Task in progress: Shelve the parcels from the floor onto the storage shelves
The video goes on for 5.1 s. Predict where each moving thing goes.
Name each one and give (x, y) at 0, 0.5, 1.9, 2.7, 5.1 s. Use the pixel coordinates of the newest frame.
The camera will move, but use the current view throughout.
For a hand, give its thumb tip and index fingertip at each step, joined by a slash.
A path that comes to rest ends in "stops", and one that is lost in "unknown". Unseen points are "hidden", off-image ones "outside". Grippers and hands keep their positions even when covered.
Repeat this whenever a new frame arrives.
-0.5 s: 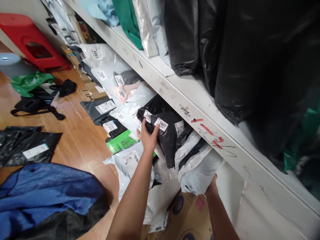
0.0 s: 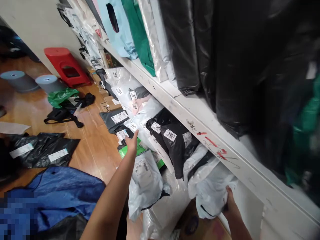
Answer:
light gray plastic parcel: (214, 193) hidden hidden hidden (220, 181)
slim white padded parcel: (202, 175) hidden hidden hidden (196, 165)
dark gray parcel labeled 3007: (176, 143) (176, 143) hidden hidden (169, 132)
pale blue parcel labeled 2012: (144, 120) (145, 117) (148, 115) (143, 109) (141, 108)
white parcel labeled 2008: hidden hidden (140, 103) (137, 97) (137, 96)
left hand: (138, 131)/(130, 133) (144, 124)/(145, 124) (138, 108)/(134, 110) (134, 98)/(134, 99) (170, 129)/(162, 121)

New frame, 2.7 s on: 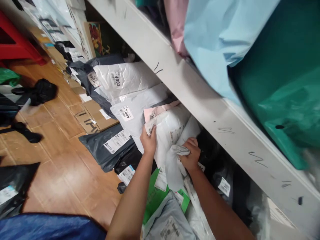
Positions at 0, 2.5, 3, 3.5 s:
slim white padded parcel: hidden (251, 233) outside outside
dark gray parcel labeled 3007: hidden (215, 188) (220, 199) (229, 202)
pale blue parcel labeled 2012: (179, 157) (169, 147) stops
white parcel labeled 2008: (165, 130) (180, 145) (180, 145) hidden
left hand: (155, 128)/(152, 127) (220, 187)/(204, 170) (219, 203)/(211, 187) (258, 239)/(242, 217)
right hand: (180, 148)/(185, 155) outside outside outside

